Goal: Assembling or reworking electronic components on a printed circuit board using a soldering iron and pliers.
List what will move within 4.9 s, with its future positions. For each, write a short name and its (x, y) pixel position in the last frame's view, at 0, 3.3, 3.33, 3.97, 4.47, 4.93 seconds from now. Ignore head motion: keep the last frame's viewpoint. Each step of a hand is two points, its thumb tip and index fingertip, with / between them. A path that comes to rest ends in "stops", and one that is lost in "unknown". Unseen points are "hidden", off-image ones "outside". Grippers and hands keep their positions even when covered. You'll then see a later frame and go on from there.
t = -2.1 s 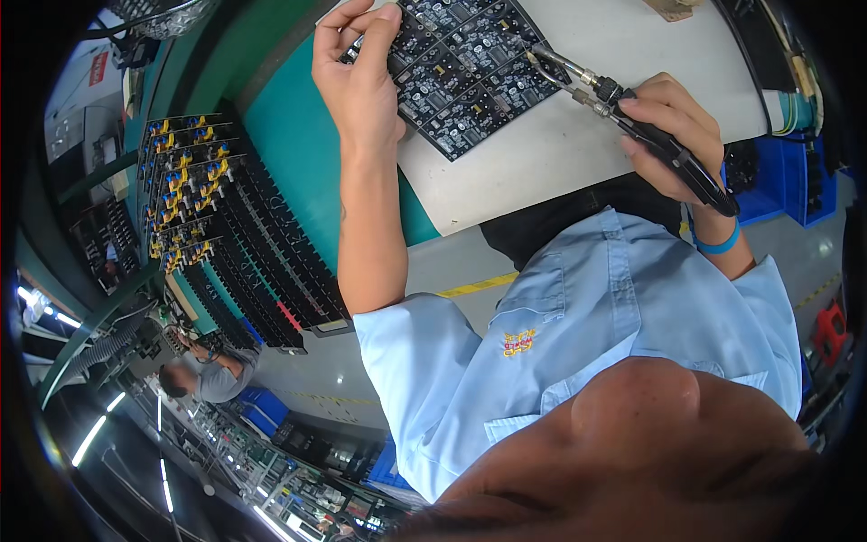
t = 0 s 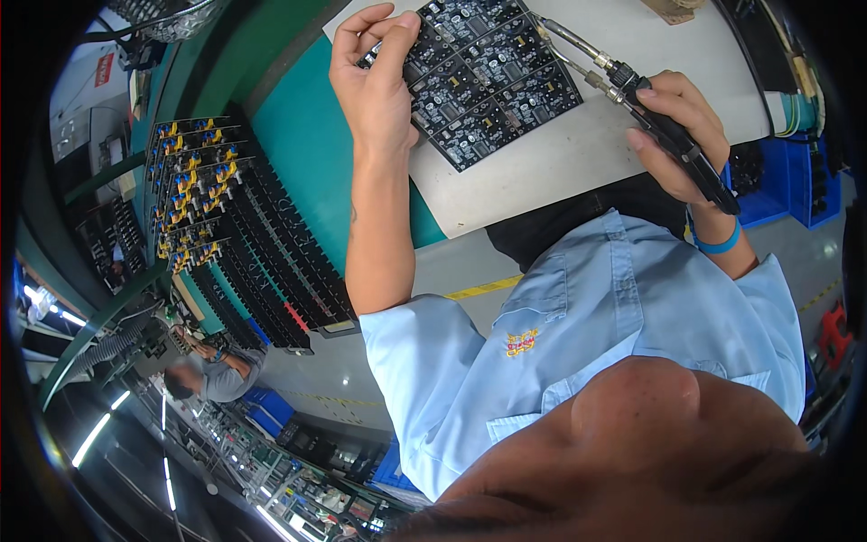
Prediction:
black soldering iron with solder feed tube: (646, 110) (640, 135) (641, 135) (741, 75) (639, 136) (641, 135)
right hand: (633, 134)/(633, 92) (634, 156)/(616, 119) (635, 156)/(616, 119) (707, 78)/(719, 42) (635, 157)/(618, 121) (638, 157)/(618, 118)

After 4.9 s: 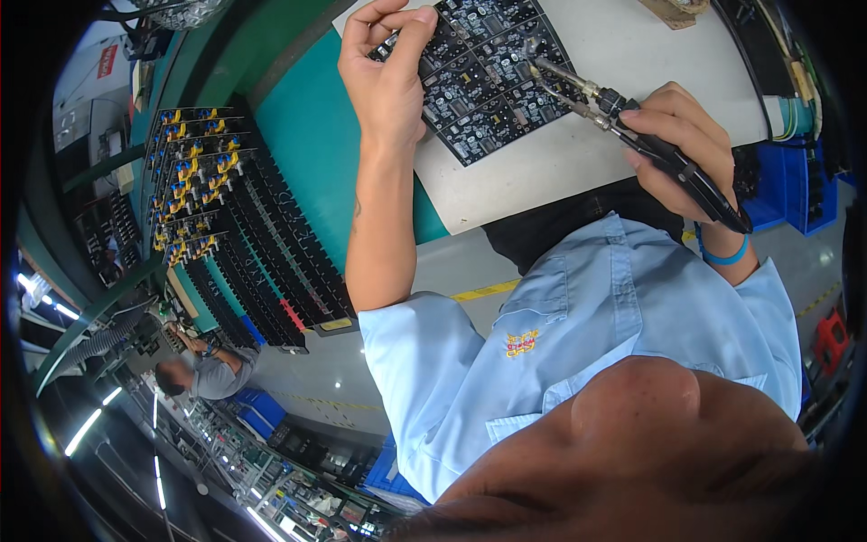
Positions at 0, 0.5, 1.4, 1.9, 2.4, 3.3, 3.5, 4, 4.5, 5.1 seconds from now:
black soldering iron with solder feed tube: (643, 135) (737, 76) (641, 125) (638, 126) (649, 120) (724, 78) (719, 77) (704, 81) (699, 74) (698, 87)
black printed circuit board panel: (484, 71) (485, 70) (483, 71) (484, 70) (486, 71) (486, 69) (483, 69) (454, 65) (458, 68) (459, 80)
right hand: (639, 157)/(621, 118) (706, 83)/(719, 50) (637, 149)/(622, 111) (635, 146)/(619, 108) (642, 145)/(632, 104) (704, 83)/(718, 46) (697, 82)/(707, 45) (677, 75)/(694, 43) (676, 78)/(690, 45) (676, 94)/(692, 61)

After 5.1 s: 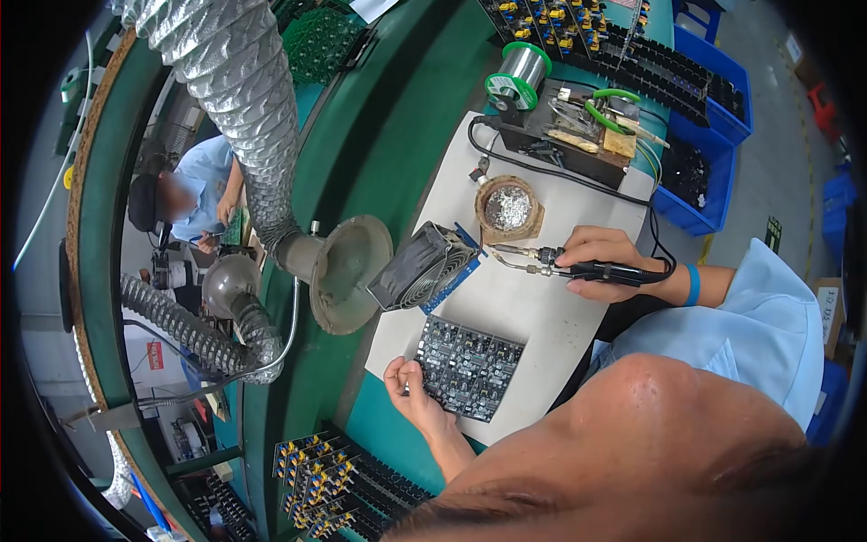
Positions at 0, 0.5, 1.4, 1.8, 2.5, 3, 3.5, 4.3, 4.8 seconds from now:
black soldering iron with solder feed tube: (578, 268) (580, 264) (579, 245) (584, 240) (596, 237) (640, 286) (614, 262) (589, 248) (549, 311)
black printed circuit board panel: (465, 367) (462, 364) (461, 352) (460, 349) (458, 352) (448, 368) (452, 371) (464, 362) (465, 364)
left hand: (410, 363)/(400, 357) (409, 358)/(398, 352) (408, 348)/(399, 341) (408, 344)/(401, 336) (404, 349)/(398, 343) (399, 360)/(396, 355) (401, 362)/(395, 355) (416, 357)/(401, 352) (418, 357)/(403, 350)
right hand: (574, 284)/(561, 264) (571, 278)/(560, 259) (566, 256)/(556, 238) (567, 249)/(561, 228) (575, 257)/(565, 225) (674, 306)/(605, 229) (655, 281)/(597, 232) (588, 261)/(570, 237) (562, 327)/(540, 309)

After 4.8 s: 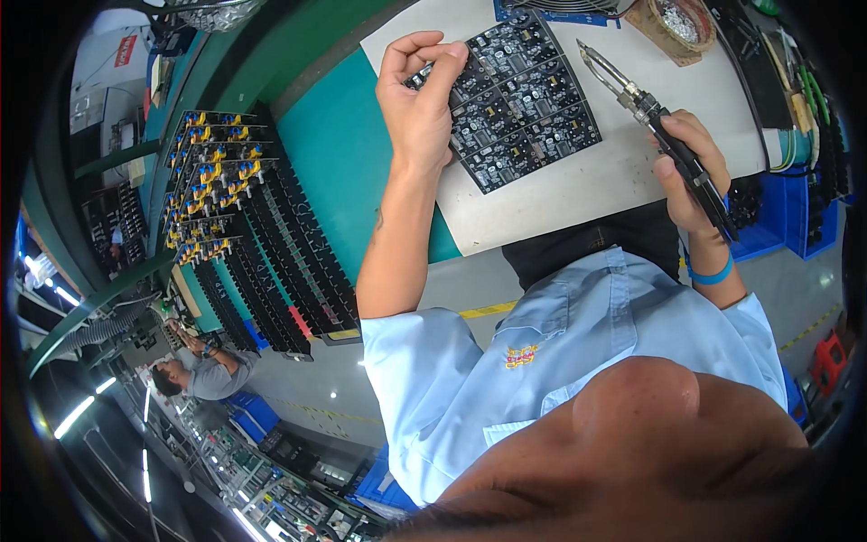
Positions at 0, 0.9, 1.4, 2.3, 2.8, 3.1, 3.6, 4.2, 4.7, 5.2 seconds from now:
black soldering iron with solder feed tube: (665, 133) (670, 132) (669, 133) hidden hidden (664, 140) (665, 138) (654, 152) (649, 151) hidden

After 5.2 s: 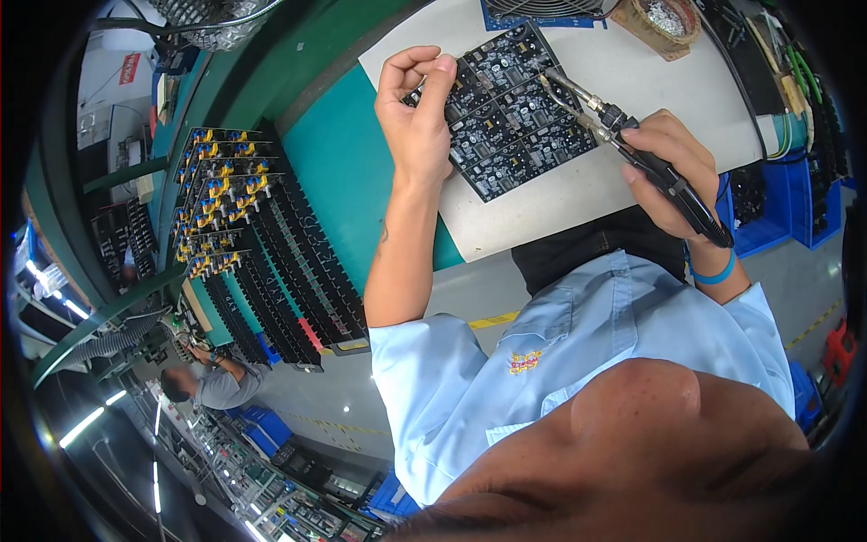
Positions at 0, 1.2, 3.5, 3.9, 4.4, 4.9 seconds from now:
black soldering iron with solder feed tube: hidden hidden (670, 130) (670, 123) (669, 122) (641, 142)

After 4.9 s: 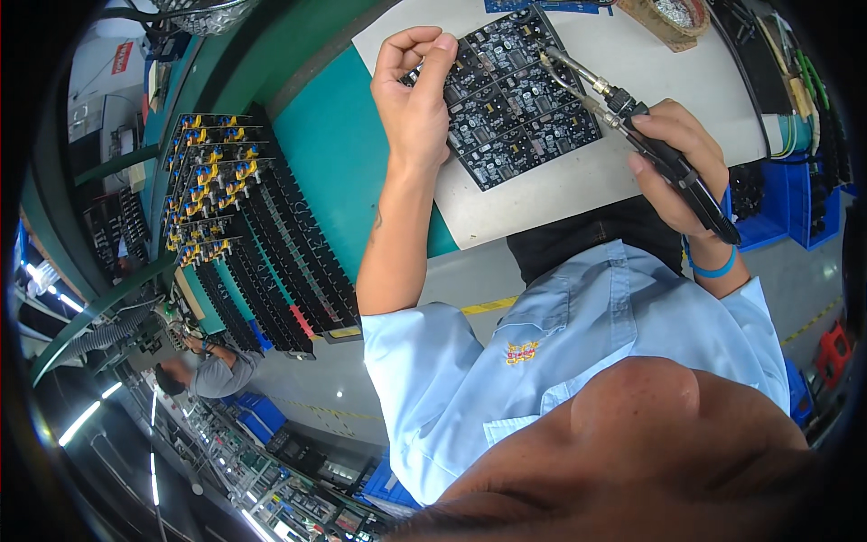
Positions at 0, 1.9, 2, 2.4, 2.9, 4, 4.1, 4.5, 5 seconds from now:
black soldering iron with solder feed tube: (645, 133) (636, 127) (636, 127) (654, 130) (734, 102) (630, 122) (630, 123) (730, 117) (689, 105)
right hand: (639, 161)/(632, 122) (633, 156)/(619, 115) (633, 156)/(619, 115) (654, 157)/(644, 114) (707, 112)/(725, 77) (627, 150)/(614, 111) (633, 153)/(620, 111) (697, 122)/(710, 83) (675, 117)/(689, 80)

